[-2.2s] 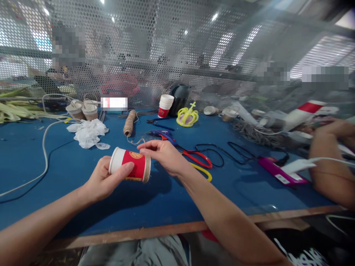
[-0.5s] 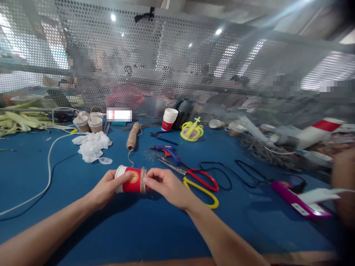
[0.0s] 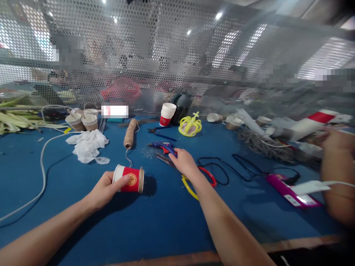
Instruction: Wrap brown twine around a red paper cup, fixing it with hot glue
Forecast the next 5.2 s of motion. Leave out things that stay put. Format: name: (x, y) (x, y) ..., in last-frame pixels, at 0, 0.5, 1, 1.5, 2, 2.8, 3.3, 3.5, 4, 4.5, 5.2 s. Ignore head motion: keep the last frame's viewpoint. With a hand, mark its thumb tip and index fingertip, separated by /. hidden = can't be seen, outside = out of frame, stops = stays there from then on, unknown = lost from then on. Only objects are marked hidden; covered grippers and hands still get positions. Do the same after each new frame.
red paper cup with twine-wrapped base: (129, 179) (129, 176) (134, 183) (138, 194) (131, 186) (123, 172) stops
blue hot glue gun: (167, 148) (174, 139) (159, 149) (149, 158) (160, 150) (157, 170) (158, 173) stops
left hand: (131, 176)/(129, 189) (132, 177)/(129, 188) (135, 184)/(132, 196) (143, 177)/(140, 193) (136, 175)/(133, 183) (124, 164)/(124, 169) stops
right hand: (171, 154)/(172, 151) (176, 150)/(176, 143) (153, 163)/(149, 160) (146, 175)/(141, 170) (153, 168)/(150, 162) (154, 177)/(156, 177) (157, 179)/(158, 178) (157, 179)/(162, 181) stops

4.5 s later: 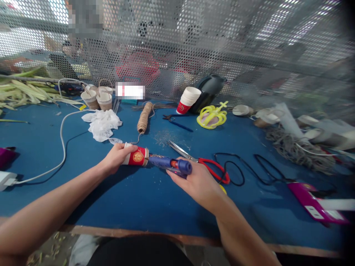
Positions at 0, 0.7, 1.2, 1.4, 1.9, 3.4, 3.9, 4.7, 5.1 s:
left hand: (139, 148)/(137, 153) (139, 149)/(137, 154) (139, 148)/(137, 154) (139, 148)/(137, 154) (140, 150)/(141, 156) (142, 153)/(141, 160) (142, 153)/(142, 160) (142, 153)/(140, 160) (142, 153)/(139, 161)
right hand: (170, 170)/(174, 173) (170, 169)/(173, 171) (171, 171)/(174, 175) (170, 171)/(175, 174) (172, 167)/(174, 169) (173, 169)/(177, 172) (174, 170)/(177, 174) (175, 172)/(179, 178) (175, 174)/(178, 179)

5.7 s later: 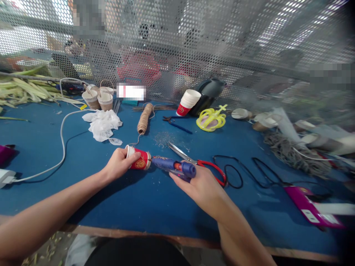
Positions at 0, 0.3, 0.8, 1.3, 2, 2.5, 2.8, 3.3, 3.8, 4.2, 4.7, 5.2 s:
red paper cup with twine-wrapped base: (139, 159) (139, 160) (139, 160) (138, 158) (136, 156) (138, 159) (143, 169) (141, 169) (140, 166) (139, 167) (141, 170) (141, 169)
blue hot glue gun: (175, 166) (175, 163) (174, 163) (173, 168) (190, 135) (177, 135) (181, 138) stops
brown twine strand: (138, 140) (138, 140) (138, 140) (138, 140) (138, 140) (138, 140) (138, 146) (137, 149) (153, 149) (156, 149) (156, 151) (153, 152)
left hand: (141, 154)/(140, 162) (142, 157)/(142, 163) (141, 156)/(141, 163) (141, 151)/(138, 160) (137, 150)/(135, 159) (140, 156)/(138, 165) (144, 172)/(137, 184) (145, 170)/(146, 178) (142, 159)/(140, 169) (142, 158)/(139, 167) (144, 160)/(140, 170) (143, 163)/(138, 174)
right hand: (174, 173)/(176, 175) (173, 169)/(174, 170) (172, 168)/(174, 169) (173, 173)/(177, 178) (185, 140)/(187, 144) (174, 133)/(175, 138) (137, 151)/(134, 163) (136, 163)/(140, 162) (154, 148)/(151, 145) (157, 150)/(155, 147) (156, 149)/(154, 147) (154, 151)/(151, 149)

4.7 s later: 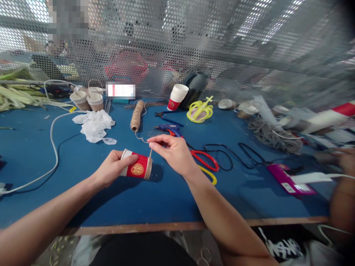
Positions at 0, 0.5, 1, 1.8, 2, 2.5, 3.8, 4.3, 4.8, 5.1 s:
red paper cup with twine-wrapped base: (137, 166) (137, 165) (137, 164) (137, 164) (137, 164) (130, 155) (134, 156) (141, 162) (141, 168) (143, 175)
brown twine strand: (150, 146) (147, 147) (145, 148) (144, 149) (144, 149) (131, 137) (139, 144) (142, 149) (136, 149) (138, 148)
left hand: (139, 156)/(137, 165) (139, 159)/(135, 170) (139, 162)/(135, 174) (138, 163)/(132, 177) (138, 161)/(134, 173) (132, 144)/(132, 152) (139, 157)/(138, 161) (143, 170)/(142, 173) (145, 165)/(133, 175) (146, 166)/(132, 178)
right hand: (150, 144)/(148, 142) (148, 146)/(146, 145) (147, 150)/(143, 148) (146, 151)/(143, 150) (146, 151)/(142, 150) (150, 147)/(150, 153) (151, 144)/(145, 143) (148, 144)/(139, 150) (144, 148)/(134, 151) (142, 142)/(134, 143)

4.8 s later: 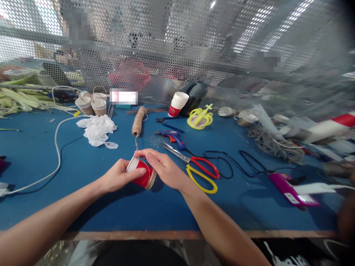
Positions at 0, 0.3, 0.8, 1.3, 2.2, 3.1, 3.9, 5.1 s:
red paper cup with twine-wrapped base: (141, 173) (143, 180) (145, 187) (143, 186) (133, 163) (131, 158) stops
blue hot glue gun: (172, 136) (172, 136) (172, 136) (172, 136) (173, 134) (165, 159) (164, 164) (164, 165)
brown twine strand: (137, 154) (139, 153) (129, 156) (122, 153) (127, 147) stops
left hand: (145, 170)/(133, 180) (146, 170)/(132, 182) (148, 179)/(141, 191) (147, 173)/(141, 187) (134, 151)/(133, 162) (132, 148)/(130, 157) (132, 148)/(129, 157) (133, 149)/(132, 159)
right hand: (145, 153)/(135, 155) (143, 147)/(135, 147) (131, 156)/(125, 163) (117, 143)/(115, 155) (175, 142)/(176, 139) (163, 168)/(168, 171) (164, 171)/(169, 174) (166, 170)/(168, 173)

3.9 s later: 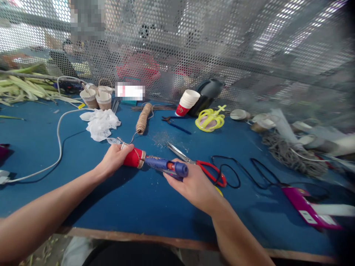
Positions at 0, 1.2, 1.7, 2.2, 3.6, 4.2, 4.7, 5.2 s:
right hand: (167, 173)/(172, 177) (169, 173)/(171, 176) (169, 170)/(172, 174) (168, 168)/(169, 168) (170, 172)/(169, 173) (171, 172)/(171, 175) (170, 176)/(172, 181) (171, 175)/(172, 179)

